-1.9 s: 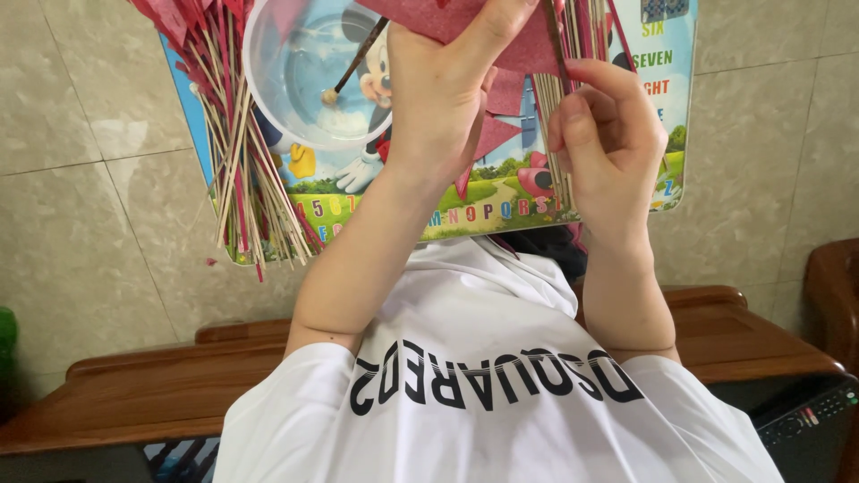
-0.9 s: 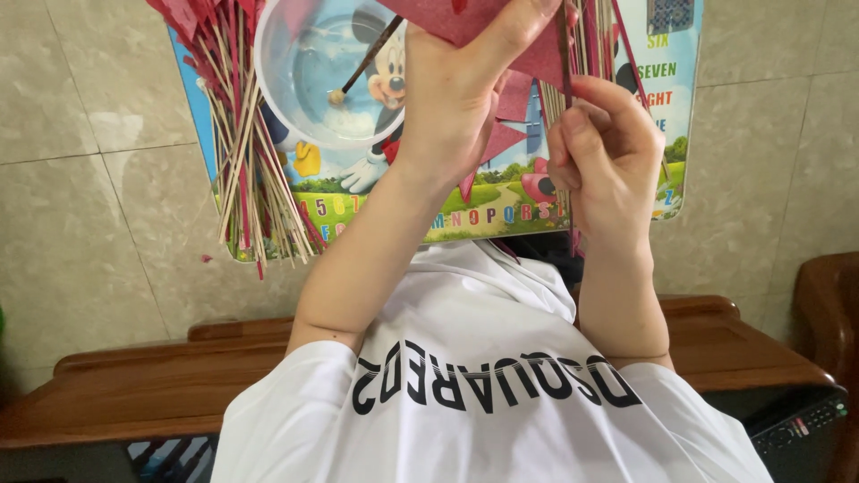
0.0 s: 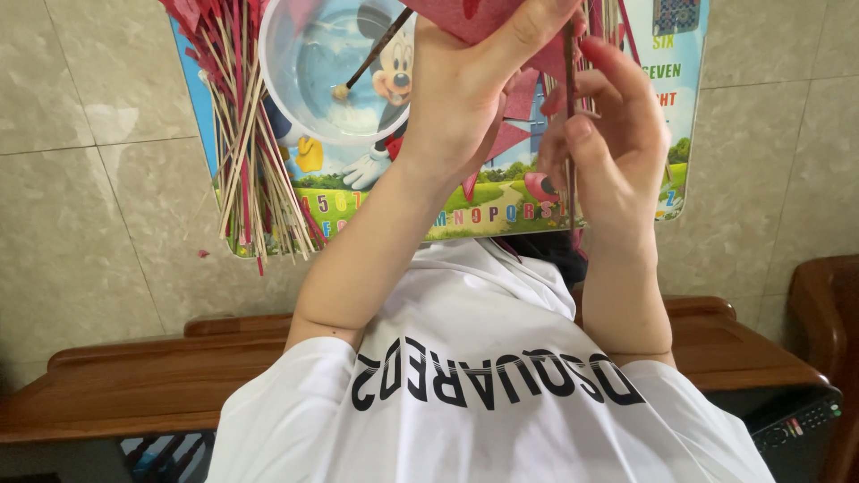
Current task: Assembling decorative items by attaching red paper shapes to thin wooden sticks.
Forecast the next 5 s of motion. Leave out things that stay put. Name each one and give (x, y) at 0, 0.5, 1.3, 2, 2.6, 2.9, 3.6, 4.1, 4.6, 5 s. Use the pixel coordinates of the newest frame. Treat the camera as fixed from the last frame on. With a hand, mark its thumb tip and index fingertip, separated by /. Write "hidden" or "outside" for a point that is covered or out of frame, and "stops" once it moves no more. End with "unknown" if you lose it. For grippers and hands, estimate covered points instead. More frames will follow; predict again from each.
red paper triangle: (499, 21) (522, 40) (477, 142) (481, 152) (479, 172) (526, 138) (567, 110) (552, 96) (580, 89) (566, 79)
thin wooden stick: (570, 94) (598, 85) (633, 141) (618, 134) (621, 137) (621, 133) (647, 98) (639, 100) (653, 97) (700, 100)
left hand: (549, 4)/(555, 16) (454, 7)/outside (526, 93)/(551, 84) (528, 133)/(532, 118) (514, 143)/(522, 128) (523, 140)/(535, 131) (521, 124)/(532, 95) (580, 104)/(576, 82) (510, 107)/(535, 84) (461, 103)/(496, 69)
right hand: (573, 121)/(589, 56) (607, 112)/(604, 89) (622, 147)/(583, 124) (614, 147)/(573, 124) (619, 146)/(597, 129) (595, 140)/(600, 102) (628, 101)/(619, 79) (614, 115)/(613, 88) (647, 108)/(645, 80) (696, 109)/(693, 92)

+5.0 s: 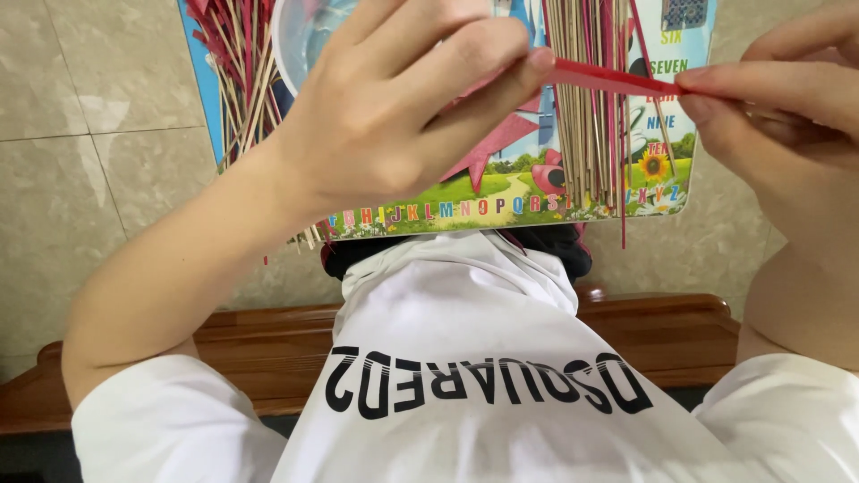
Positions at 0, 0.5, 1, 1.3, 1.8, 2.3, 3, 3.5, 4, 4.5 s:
red paper triangle: (577, 75) (563, 89) (549, 102) (560, 104) (558, 104) (554, 100) (594, 101) (521, 161) (593, 85) (579, 99)
thin wooden stick: (711, 98) (655, 98) (676, 106) (684, 105) (699, 103) (698, 82) (660, 96) (646, 115) (646, 90) (655, 88)
left hand: (473, 97)/(511, 63) (588, 105)/(591, 85) (527, 100)/(525, 82) (531, 96)/(521, 85) (523, 91)/(527, 77) (529, 79)/(534, 62) (563, 112)/(567, 93) (571, 123)/(563, 126) (548, 93)/(556, 78) (575, 99)/(559, 87)
right hand: (703, 108)/(702, 92) (649, 114)/(648, 92) (677, 121)/(673, 95) (672, 116)/(682, 90) (690, 114)/(703, 89) (703, 107)/(711, 89) (658, 109)/(656, 93) (642, 124)/(648, 107) (639, 113)/(639, 78) (618, 87)/(629, 65)

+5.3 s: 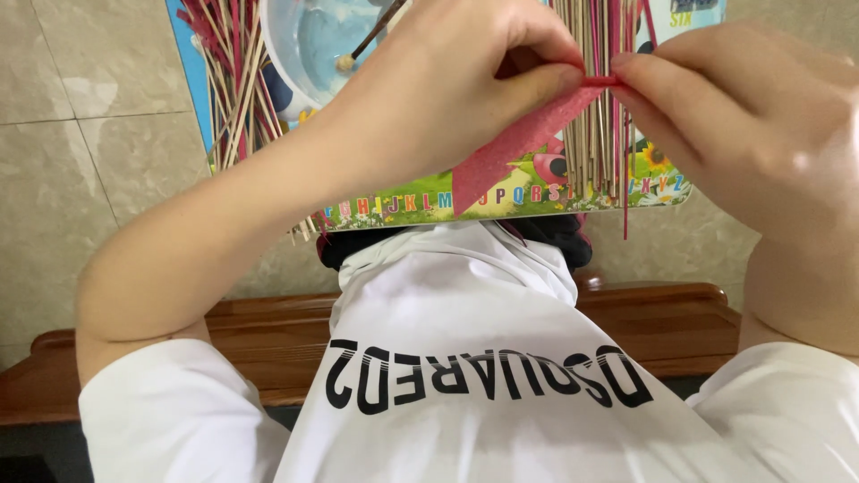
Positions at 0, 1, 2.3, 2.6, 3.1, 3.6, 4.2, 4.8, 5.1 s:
red paper triangle: (523, 134) (579, 93) (560, 51) (617, 74) (587, 63) (572, 48) (599, 70) (572, 50) (603, 43)
thin wooden stick: (644, 83) (650, 79) (681, 58) (684, 67) (681, 74) (692, 65) (663, 85) (687, 93) (719, 67)
left hand: (569, 79)/(571, 68) (586, 90)/(569, 75) (505, 4)/(492, 19) (601, 75)/(600, 50) (550, 75)/(538, 59) (489, 55)/(487, 36) (530, 97)/(547, 60) (488, 81)/(501, 55) (463, 43)/(465, 17)
right hand: (625, 92)/(639, 67) (616, 78)/(625, 51) (667, 59)/(670, 46) (645, 68)/(654, 52) (665, 86)/(673, 66) (705, 85)/(708, 69) (683, 105)/(673, 82) (690, 100)/(686, 85) (717, 85)/(723, 73)

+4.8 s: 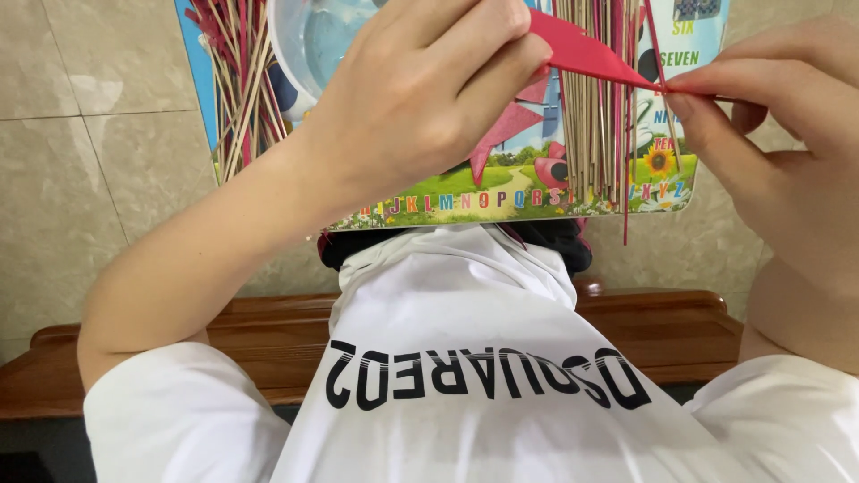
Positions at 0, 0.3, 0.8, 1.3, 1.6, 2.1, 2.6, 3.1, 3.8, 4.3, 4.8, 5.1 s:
red paper triangle: (577, 50) (608, 44) hidden hidden hidden hidden hidden hidden hidden hidden hidden hidden
thin wooden stick: (691, 94) (722, 70) (666, 61) (653, 24) (651, 38) (600, 26) (592, 7) (531, 12) (256, 20) hidden hidden hidden
left hand: (493, 80)/(507, 54) (469, 41)/(472, 15) (608, 91)/(612, 34) (618, 9)/outside (624, 10)/outside outside outside (516, 134)/(522, 100) (251, 86)/(240, 57) (227, 72)/(213, 48) (228, 77)/(211, 56) (211, 89)/(211, 86)
right hand: (693, 102)/(690, 86) (720, 87)/(727, 76) outside outside outside/(669, 10) (609, 55)/(620, 39) (602, 59)/(616, 47) (516, 45)/(535, 47) (524, 57)/(523, 39) (530, 59)/(529, 45) (538, 58)/(535, 48) (656, 29)/(656, 22)

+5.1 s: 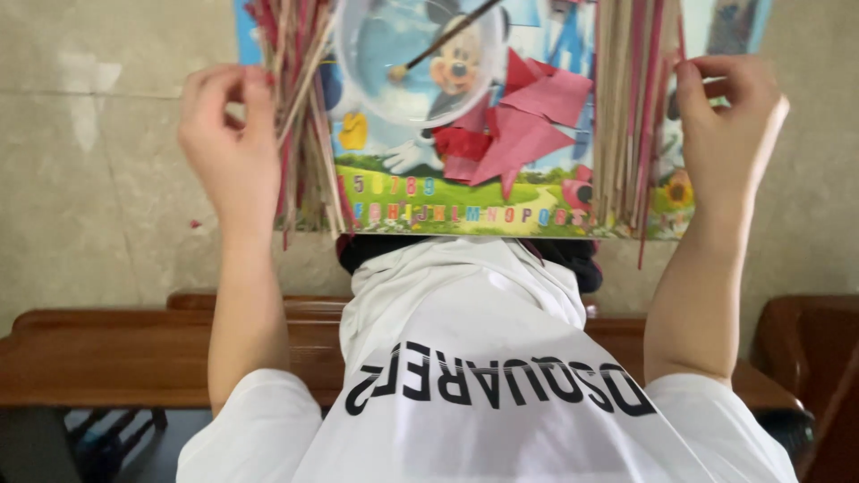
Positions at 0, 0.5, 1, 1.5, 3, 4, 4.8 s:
thin wooden stick with a red side: hidden hidden hidden (605, 111) (400, 96) (418, 105) (398, 98)
dark-handled glue brush: (463, 26) (463, 26) (463, 26) (463, 26) (618, 44) (675, 6) (603, 76)
left hand: (264, 76)/(263, 73) (511, 195)/(514, 176) (483, 180)/(490, 166) (596, 102)/(603, 83) (402, 98)/(404, 94) (415, 121)/(416, 112) (402, 111)/(392, 104)
right hand: (682, 76)/(682, 70) (633, 85)/(641, 79) (646, 79)/(653, 77) (608, 130)/(613, 122) (641, 73)/(635, 50) (693, 28)/(690, 6) (641, 82)/(640, 73)

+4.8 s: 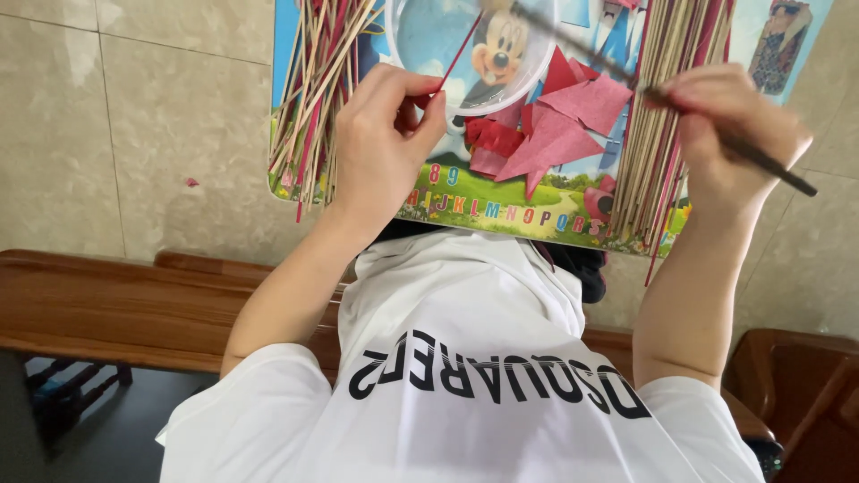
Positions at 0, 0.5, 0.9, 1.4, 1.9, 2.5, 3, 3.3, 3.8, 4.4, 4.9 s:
thin wooden stick with a red side: (440, 86) (448, 76) (448, 77) (446, 88) (401, 68) (426, 85) (433, 94) (433, 96) (429, 96) (418, 94) (425, 100)
dark-handled glue brush: (651, 93) (656, 71) (644, 93) (641, 95) (632, 72) (664, 69) (700, 50) (693, 46) (669, 88) (653, 86) (689, 49)
left hand: (442, 99)/(434, 90) (443, 92)/(444, 80) (441, 93)/(447, 81) (437, 100)/(449, 96) (400, 86)/(404, 75) (420, 98)/(426, 91) (427, 109)/(431, 100) (426, 114)/(432, 107) (419, 107)/(437, 112) (398, 108)/(418, 116) (403, 118)/(422, 127)
right hand: (684, 105)/(685, 96) (696, 96)/(695, 79) (677, 114)/(682, 95) (678, 119)/(678, 112) (639, 70)/(638, 57) (686, 75)/(685, 67) (696, 58)/(699, 47) (706, 46)/(708, 38) (696, 91)/(697, 82) (680, 117)/(677, 96) (716, 105)/(716, 69)

